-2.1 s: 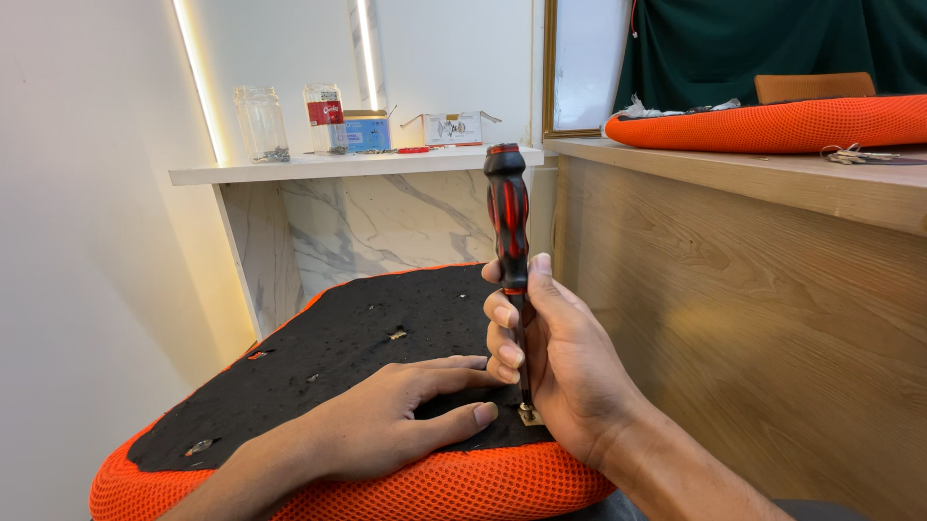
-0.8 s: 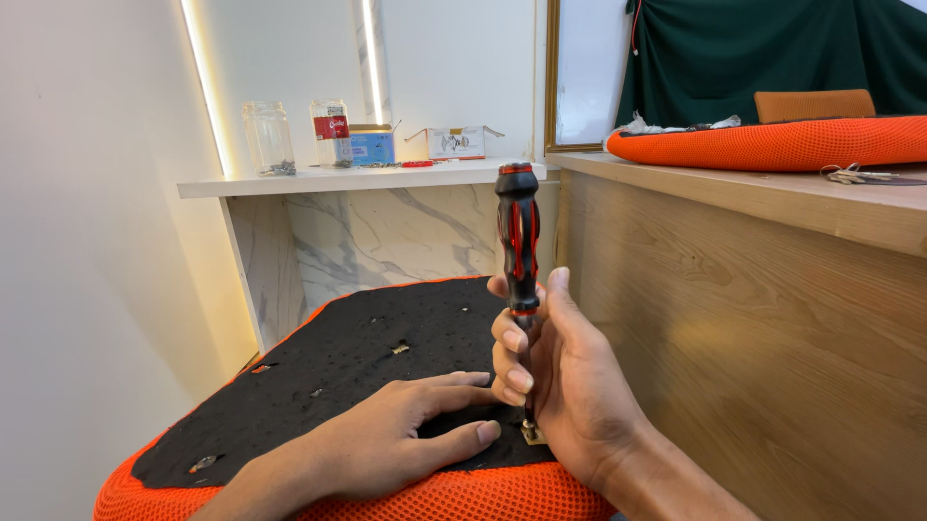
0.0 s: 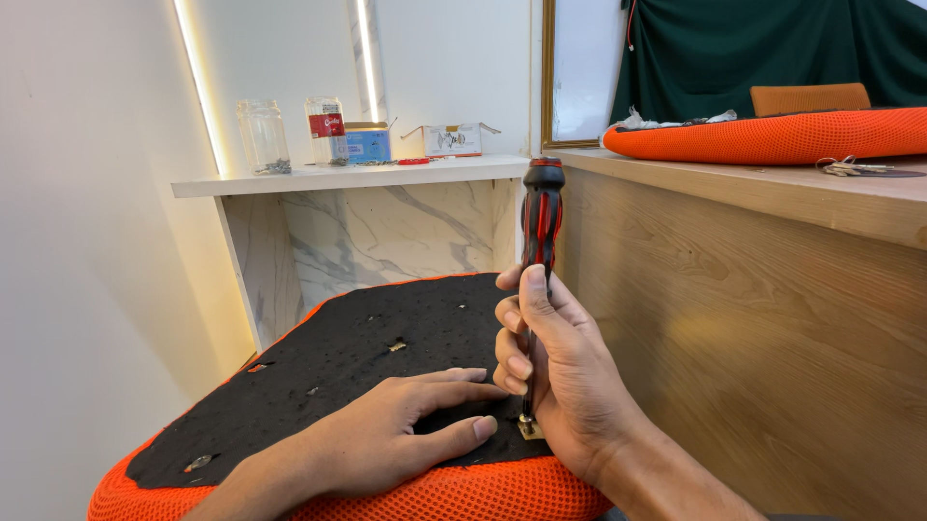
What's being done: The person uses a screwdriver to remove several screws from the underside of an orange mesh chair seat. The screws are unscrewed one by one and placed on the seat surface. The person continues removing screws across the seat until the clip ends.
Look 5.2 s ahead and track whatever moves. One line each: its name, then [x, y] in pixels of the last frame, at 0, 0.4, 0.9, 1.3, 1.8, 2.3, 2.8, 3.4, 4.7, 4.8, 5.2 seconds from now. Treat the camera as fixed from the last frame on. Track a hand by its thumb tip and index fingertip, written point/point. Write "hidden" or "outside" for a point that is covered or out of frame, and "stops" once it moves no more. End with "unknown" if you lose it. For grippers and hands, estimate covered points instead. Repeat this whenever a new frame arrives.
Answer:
black and red screwdriver: [537, 269] [524, 280] [518, 280] [513, 284] [512, 279] [516, 285] [535, 269] [519, 278] [532, 275] [526, 276] [521, 276]
right hand: [538, 262]/[502, 286] [558, 265]/[502, 287] [552, 270]/[521, 306] [544, 259]/[524, 301] [535, 261]/[513, 304] [557, 257]/[495, 291] [542, 269]/[512, 294] [553, 267]/[502, 283] [562, 258]/[500, 280] [560, 257]/[512, 286] [553, 257]/[519, 295]

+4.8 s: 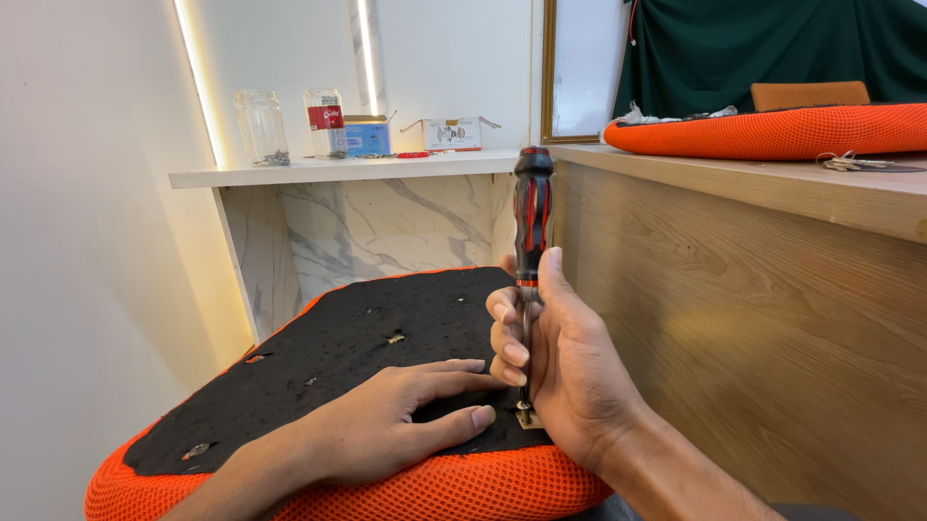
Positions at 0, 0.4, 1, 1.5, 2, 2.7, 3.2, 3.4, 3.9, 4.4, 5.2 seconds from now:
left hand: [481, 418]/[500, 389] [480, 418]/[500, 389] [483, 419]/[502, 388] [482, 422]/[498, 390] [484, 419]/[500, 391] [483, 420]/[503, 388] [483, 417]/[502, 387] [482, 415]/[500, 386] [484, 418]/[501, 386] [490, 420]/[506, 385] [539, 420]/[531, 410]

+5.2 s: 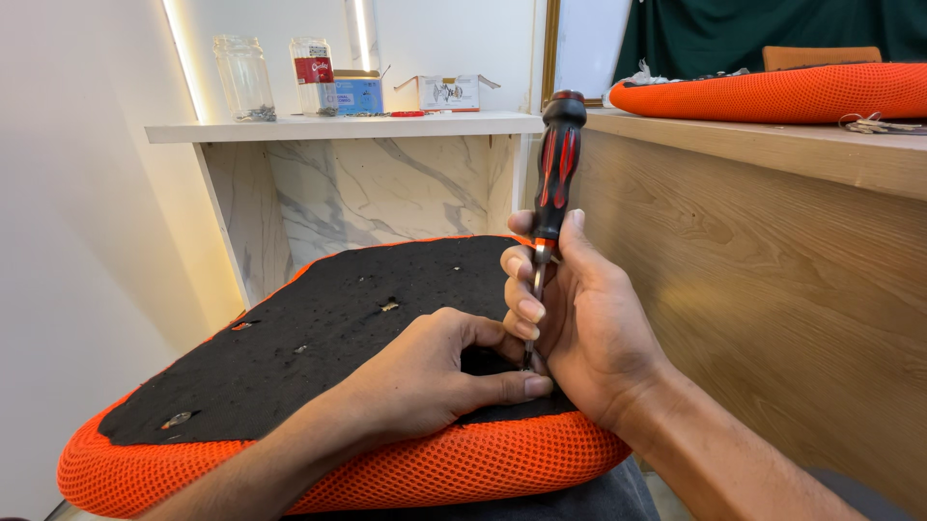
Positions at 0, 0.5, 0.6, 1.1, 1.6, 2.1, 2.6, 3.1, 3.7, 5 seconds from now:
black and red screwdriver: [546, 227] [535, 226] [518, 223] [502, 233] [519, 232] [528, 234] [522, 220] [537, 220] stops
left hand: [542, 390]/[532, 381] [541, 392]/[530, 379] [542, 388]/[529, 380] [540, 372]/[536, 383] [537, 372]/[533, 381] [542, 372]/[531, 384] [537, 378]/[530, 380] [535, 379]/[531, 378] [537, 383]/[529, 376] [535, 391]/[519, 384]
right hand: [582, 205]/[515, 225] [571, 204]/[493, 220] [534, 194]/[479, 202] [518, 129]/[475, 172] [556, 127]/[496, 171] [583, 109]/[488, 173] [558, 187]/[506, 220] [564, 200]/[519, 233] [571, 192]/[525, 232] [587, 203]/[510, 228]

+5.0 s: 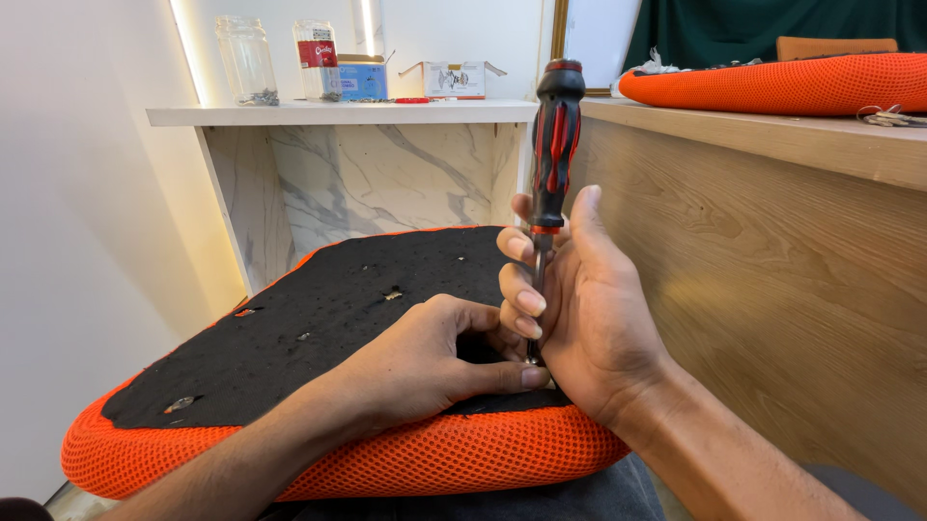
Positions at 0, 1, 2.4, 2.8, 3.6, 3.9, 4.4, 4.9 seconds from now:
black and red screwdriver: [547, 213] [549, 213] [552, 212] [526, 213] [552, 210] [566, 207] [571, 208] [580, 210]
left hand: [540, 382]/[523, 376] [541, 378]/[516, 379] [541, 383]/[526, 379] [550, 381]/[524, 371] [569, 367]/[545, 355] [571, 370]/[553, 363] [562, 361]/[557, 353] [565, 366]/[557, 362]
right hand: [598, 193]/[518, 217] [594, 191]/[517, 215] [566, 197]/[522, 209] [554, 196]/[498, 187] [586, 181]/[549, 159] [612, 174]/[536, 185] [622, 177]/[558, 214] [629, 163]/[557, 206]

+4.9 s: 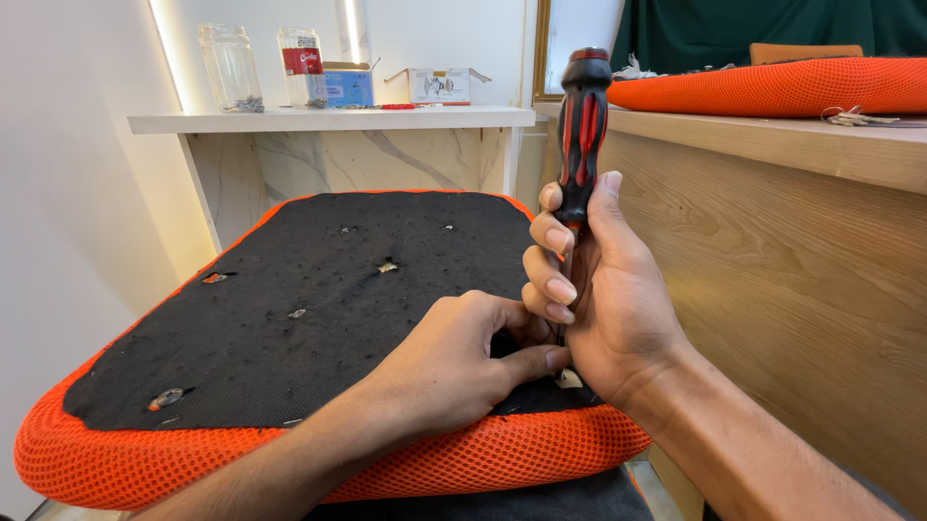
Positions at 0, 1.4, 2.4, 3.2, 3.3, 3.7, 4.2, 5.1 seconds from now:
black and red screwdriver: [572, 204] [565, 207] [540, 203] [544, 206] [541, 206] [680, 310] [621, 311] [574, 241]
left hand: [558, 360]/[550, 357] [554, 369]/[538, 368] [541, 367]/[523, 370] [541, 371]/[526, 371] [540, 369]/[530, 368] [538, 370]/[534, 367] [536, 360]/[537, 281] [545, 366]/[543, 356]
right hand: [620, 158]/[550, 201] [615, 175]/[548, 210] [580, 185]/[509, 201] [582, 175]/[514, 205] [594, 185]/[524, 211] [621, 181]/[523, 212] [628, 238]/[572, 241] [625, 199]/[551, 233]

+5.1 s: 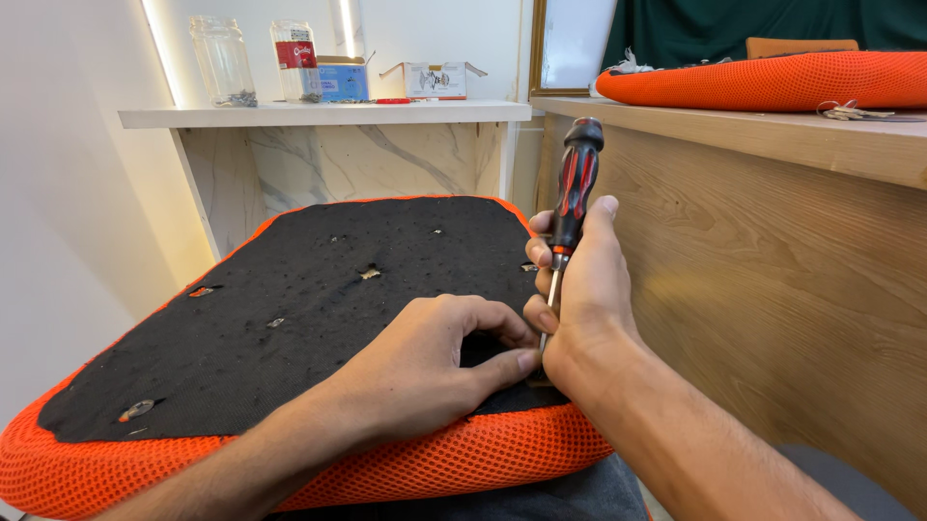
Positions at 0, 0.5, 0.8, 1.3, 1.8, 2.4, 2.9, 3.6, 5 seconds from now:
black and red screwdriver: [565, 237] [535, 247] [539, 261] [535, 262] [531, 262] [537, 261] [566, 264] [548, 264] [258, 249]
orange mesh chair seat with black underside: [353, 304] [353, 304] [353, 304] [353, 304] [353, 304] [360, 310] [391, 310] [402, 313] [376, 320]
silver screw: hidden [518, 354] hidden hidden hidden [385, 308] stops
left hand: [535, 362]/[534, 353] [504, 361]/[511, 343] [500, 357]/[505, 339] [400, 311]/[409, 292] [387, 304]/[386, 291] [253, 284]/[192, 298] [282, 291]/[238, 285] [311, 310]/[259, 280] [225, 421]/[248, 414]
right hand: [615, 195]/[542, 229] [558, 199]/[524, 233] [553, 219]/[535, 245] [538, 228]/[530, 249] [540, 233]/[528, 254] [548, 226]/[529, 250] [574, 227]/[559, 255] [559, 236]/[545, 251] [223, 229]/[238, 213]

